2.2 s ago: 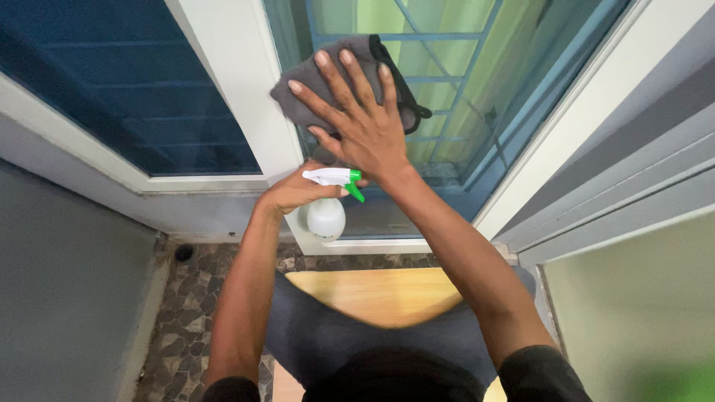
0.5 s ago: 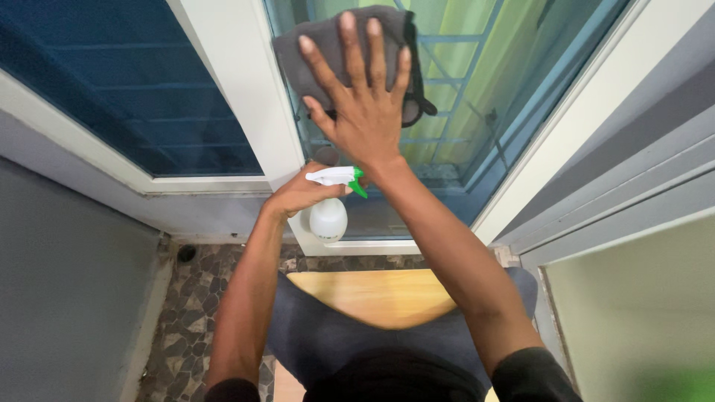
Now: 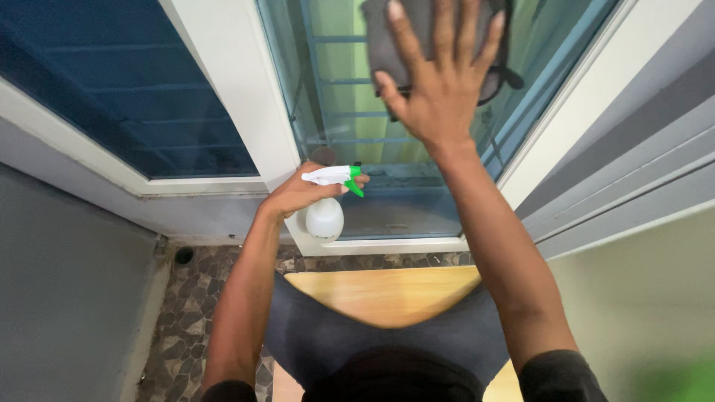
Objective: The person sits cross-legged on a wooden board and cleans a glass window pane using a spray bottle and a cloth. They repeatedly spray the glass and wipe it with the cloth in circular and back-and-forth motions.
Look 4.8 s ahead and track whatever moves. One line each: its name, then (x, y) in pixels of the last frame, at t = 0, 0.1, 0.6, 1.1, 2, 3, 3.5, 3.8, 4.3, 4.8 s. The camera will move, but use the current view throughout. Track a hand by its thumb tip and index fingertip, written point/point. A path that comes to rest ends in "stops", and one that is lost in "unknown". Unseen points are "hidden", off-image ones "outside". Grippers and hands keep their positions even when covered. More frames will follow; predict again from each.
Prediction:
gray cleaning cloth: (436, 47) (466, 43) (514, 29) (344, 25) (512, 25) (479, 152) (501, 99) (524, 30) (503, 84) (460, 154)
right hand: (374, 66)/outside (406, 60)/(434, 7) (458, 0)/outside (284, 34)/outside (456, 17)/outside (430, 157)/(460, 128) (439, 109)/(479, 64) (459, 33)/outside (440, 99)/(482, 50) (413, 161)/(440, 131)

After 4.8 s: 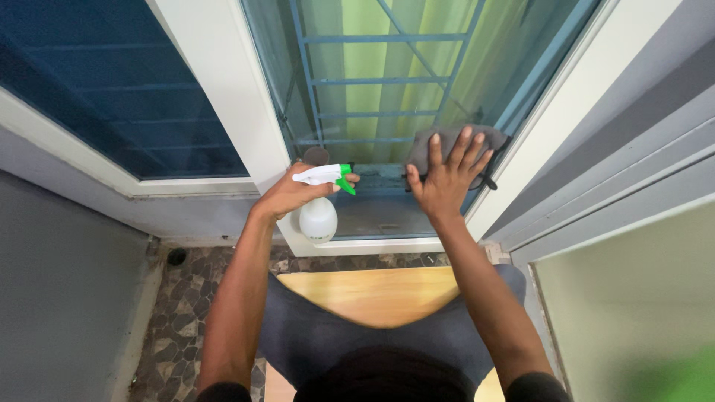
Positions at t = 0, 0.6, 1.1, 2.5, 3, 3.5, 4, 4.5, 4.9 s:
gray cleaning cloth: (456, 156) (463, 71) (468, 36) (428, 151) (435, 90) (425, 93) (415, 96) (396, 145) (388, 124)
left hand: (336, 190)/(351, 178) (339, 191)/(353, 178) (339, 192)/(353, 179) (337, 191)/(352, 178) (340, 193)/(351, 183) (340, 193)/(354, 180) (339, 193)/(354, 181) (342, 194)/(355, 181) (351, 197)/(366, 183)
right hand: (410, 162)/(437, 133) (401, 90)/(430, 33) (401, 46)/outside (406, 162)/(415, 141) (409, 103)/(416, 69) unknown

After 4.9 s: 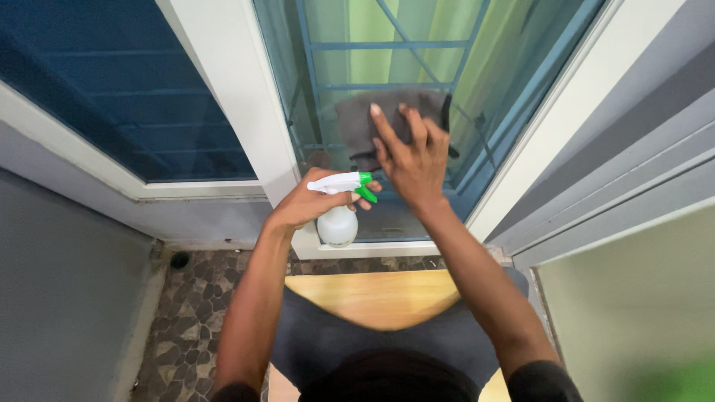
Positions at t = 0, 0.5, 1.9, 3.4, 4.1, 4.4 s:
gray cleaning cloth: (393, 127) (369, 39) (330, 139) (515, 37) (428, 38) (330, 43)
white spray bottle with green trigger: (338, 209) (310, 200) (294, 204) (294, 195) stops
left hand: (357, 198)/(371, 185) (324, 183)/(338, 167) (302, 190)/(314, 175) (302, 180)/(314, 163) stops
right hand: (380, 138)/(375, 112) (362, 41)/(365, 5) (319, 147)/(310, 124) (492, 41)/outside (406, 28)/outside (316, 33)/outside

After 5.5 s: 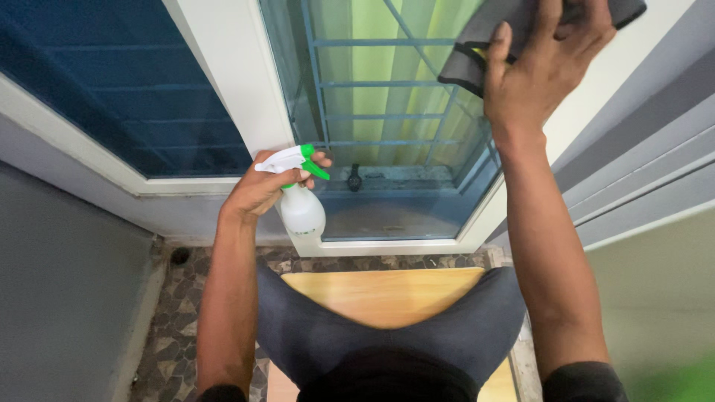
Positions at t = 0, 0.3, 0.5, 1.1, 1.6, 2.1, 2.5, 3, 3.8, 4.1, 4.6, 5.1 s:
gray cleaning cloth: (534, 31) (534, 41) (506, 52) (350, 58) (366, 79) (489, 65) (496, 85) (391, 85) (362, 116) (435, 110) (487, 127) (401, 126)
right hand: (501, 36)/outside (508, 46)/outside (480, 65)/(508, 17) (335, 69)/(328, 27) (357, 94)/(344, 61) (457, 81)/(476, 42) (470, 89)/(505, 54) (371, 98)/(375, 62) (352, 124)/(343, 98) (412, 119)/(419, 89) (464, 129)/(490, 103) (380, 133)/(385, 108)

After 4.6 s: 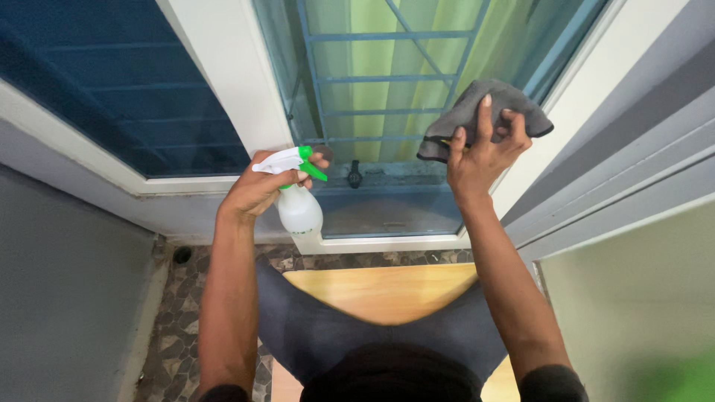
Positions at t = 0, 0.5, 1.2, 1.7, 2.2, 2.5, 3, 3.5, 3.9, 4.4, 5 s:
gray cleaning cloth: (485, 121) (399, 121) (334, 122) (329, 122) (334, 123) (332, 119) (340, 126) (381, 151) (472, 146) (456, 138) (355, 156)
white spray bottle with green trigger: (295, 191) (295, 190) (307, 186) (313, 167) (317, 157) (359, 163) (421, 187) (440, 204) (458, 215) (486, 205) (465, 214)
left hand: (303, 176)/(315, 158) (304, 176)/(317, 157) (322, 163)/(335, 133) (314, 147)/(324, 116) (330, 144)/(327, 111) (347, 166)/(336, 108) (371, 158)/(349, 117) (409, 180)/(395, 142) (470, 179)/(494, 146) (452, 177)/(482, 144) (373, 179)/(377, 151)
right hand: (461, 124)/(487, 97) (378, 129)/(383, 103) (339, 154)/(344, 112) (320, 191)/(354, 132) (316, 185)/(347, 121) (348, 167)/(383, 117) (403, 180)/(438, 138) (417, 198)/(448, 152) (437, 209)/(462, 167) (462, 196)/(495, 152) (443, 204)/(474, 157)

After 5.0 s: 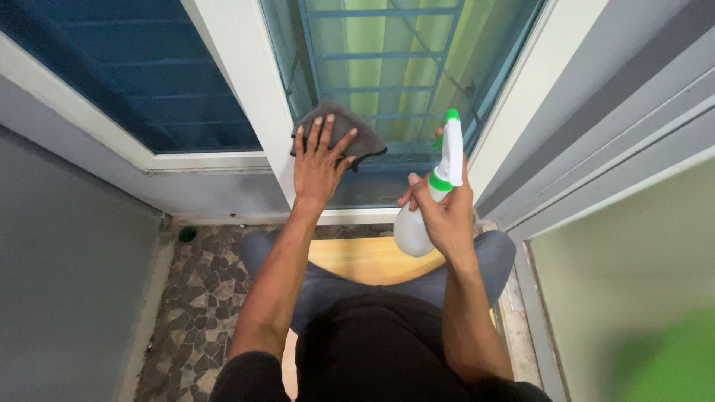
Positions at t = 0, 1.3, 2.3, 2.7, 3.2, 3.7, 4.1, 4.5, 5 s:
gray cleaning cloth: (335, 134) (442, 134) (320, 134) (338, 140) (418, 134) (415, 121) (335, 128) (324, 131) (325, 131)
white spray bottle with green trigger: (435, 188) (470, 166) (443, 179) (435, 181) (445, 181) (454, 179) (436, 182) (407, 191) (460, 191)
left hand: (354, 158)/(357, 129) (445, 165)/(471, 138) (339, 158)/(341, 128) (371, 155)/(350, 128) (415, 160)/(445, 134) (417, 156)/(439, 120) (360, 144)/(346, 116) (352, 146)/(333, 117) (352, 146)/(333, 118)
right hand: (413, 178)/(443, 130) (446, 151)/(474, 114) (419, 162)/(442, 125) (409, 166)/(432, 129) (421, 167)/(442, 134) (429, 162)/(454, 124) (409, 166)/(432, 127) (377, 182)/(393, 145) (436, 168)/(455, 145)

